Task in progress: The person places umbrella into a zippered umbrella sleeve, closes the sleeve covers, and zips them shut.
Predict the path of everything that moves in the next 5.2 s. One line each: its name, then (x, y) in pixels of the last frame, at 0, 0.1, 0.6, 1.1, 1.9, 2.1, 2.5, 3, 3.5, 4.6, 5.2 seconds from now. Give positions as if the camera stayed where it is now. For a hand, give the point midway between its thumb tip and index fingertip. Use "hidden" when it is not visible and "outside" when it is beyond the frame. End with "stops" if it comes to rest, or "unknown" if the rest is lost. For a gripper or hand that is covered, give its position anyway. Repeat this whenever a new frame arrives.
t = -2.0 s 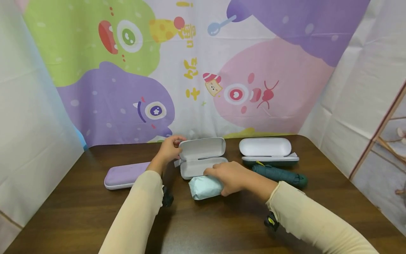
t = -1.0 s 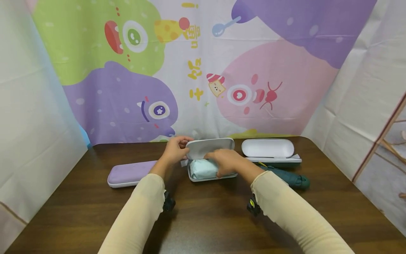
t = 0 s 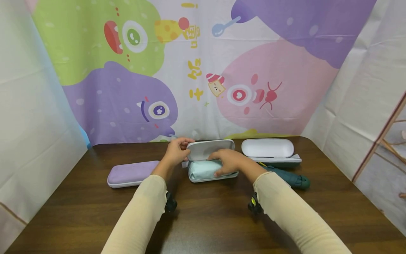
mint green zippered case: (212, 161) (212, 161) (212, 161) (213, 163) (213, 162) (212, 162) (211, 164) (211, 168) (210, 171) (211, 171) (213, 164)
left hand: (191, 146) (191, 146) (191, 147) (193, 153) (193, 150) (193, 150) (191, 151) (189, 158) (188, 164) (189, 166) (197, 153)
right hand: (208, 166) (209, 166) (211, 165) (227, 144) (231, 152) (230, 152) (233, 151) (227, 158) (226, 170) (225, 164) (226, 163)

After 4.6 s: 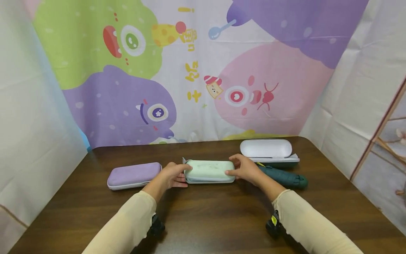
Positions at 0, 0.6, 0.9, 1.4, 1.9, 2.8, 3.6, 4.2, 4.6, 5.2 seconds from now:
mint green zippered case: (210, 171) (212, 164) (211, 162) (207, 164) (208, 161) (207, 163) (208, 166) (204, 162) (202, 158) (198, 153)
left hand: (188, 167) (195, 154) (197, 149) (193, 144) (195, 143) (197, 148) (198, 149) (194, 145) (190, 143) (186, 142)
right hand: (224, 165) (224, 164) (225, 161) (214, 162) (211, 164) (217, 153) (219, 156) (218, 159) (219, 161) (222, 163)

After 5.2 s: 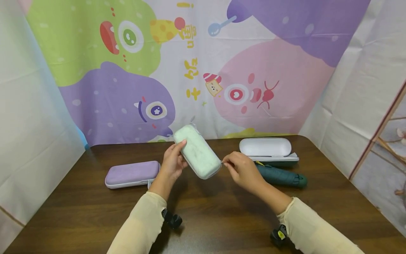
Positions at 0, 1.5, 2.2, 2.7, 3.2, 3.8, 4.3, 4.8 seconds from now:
mint green zippered case: (197, 152) (195, 147) (199, 147) (207, 141) (215, 143) (216, 158) (213, 165) (210, 163)
left hand: (185, 141) (182, 144) (182, 145) (180, 137) (191, 142) (204, 158) (200, 150) (197, 148)
right hand: (221, 162) (215, 163) (213, 160) (223, 152) (235, 142) (231, 144) (222, 148) (220, 151)

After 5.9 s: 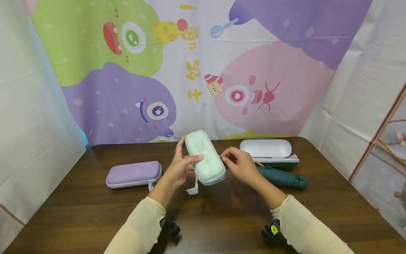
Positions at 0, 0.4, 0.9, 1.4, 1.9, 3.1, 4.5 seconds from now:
mint green zippered case: (206, 157) (202, 155) (199, 155) (196, 153) (195, 152) (201, 151) (201, 166)
left hand: (191, 145) (189, 144) (186, 144) (182, 144) (182, 145) (181, 144) (184, 156)
right hand: (219, 157) (219, 159) (219, 160) (219, 163) (215, 166) (229, 156) (232, 169)

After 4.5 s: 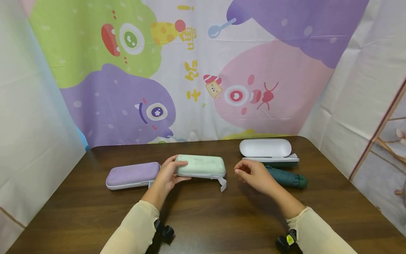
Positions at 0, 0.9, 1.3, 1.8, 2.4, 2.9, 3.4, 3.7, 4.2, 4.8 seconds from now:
dark green folded umbrella: (280, 176) (280, 176) (278, 175) (278, 176) (279, 176) (280, 183) (279, 188) (280, 188) (281, 191) (282, 187)
left hand: (184, 157) (183, 160) (200, 157) (226, 153) (237, 145) (237, 145) (236, 143) (237, 146) stops
right hand: (232, 169) (250, 169) (264, 170) (270, 171) (271, 173) (272, 181) (269, 185) (270, 187) (272, 189) (273, 184)

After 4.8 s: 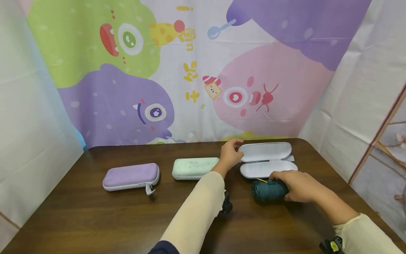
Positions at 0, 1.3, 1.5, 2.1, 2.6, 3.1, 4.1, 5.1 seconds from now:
dark green folded umbrella: (280, 190) (268, 173) (268, 172) (269, 173) (269, 173) hidden hidden hidden
dark green zippered case with white lining: (267, 161) (269, 164) (269, 164) (269, 167) (269, 167) (271, 170) (272, 172) (262, 170)
left hand: (238, 147) (242, 148) (242, 148) (243, 150) (243, 158) (246, 163) (252, 167) (245, 157)
right hand: (272, 187) (261, 170) (262, 169) (291, 155) (287, 153) (286, 161) stops

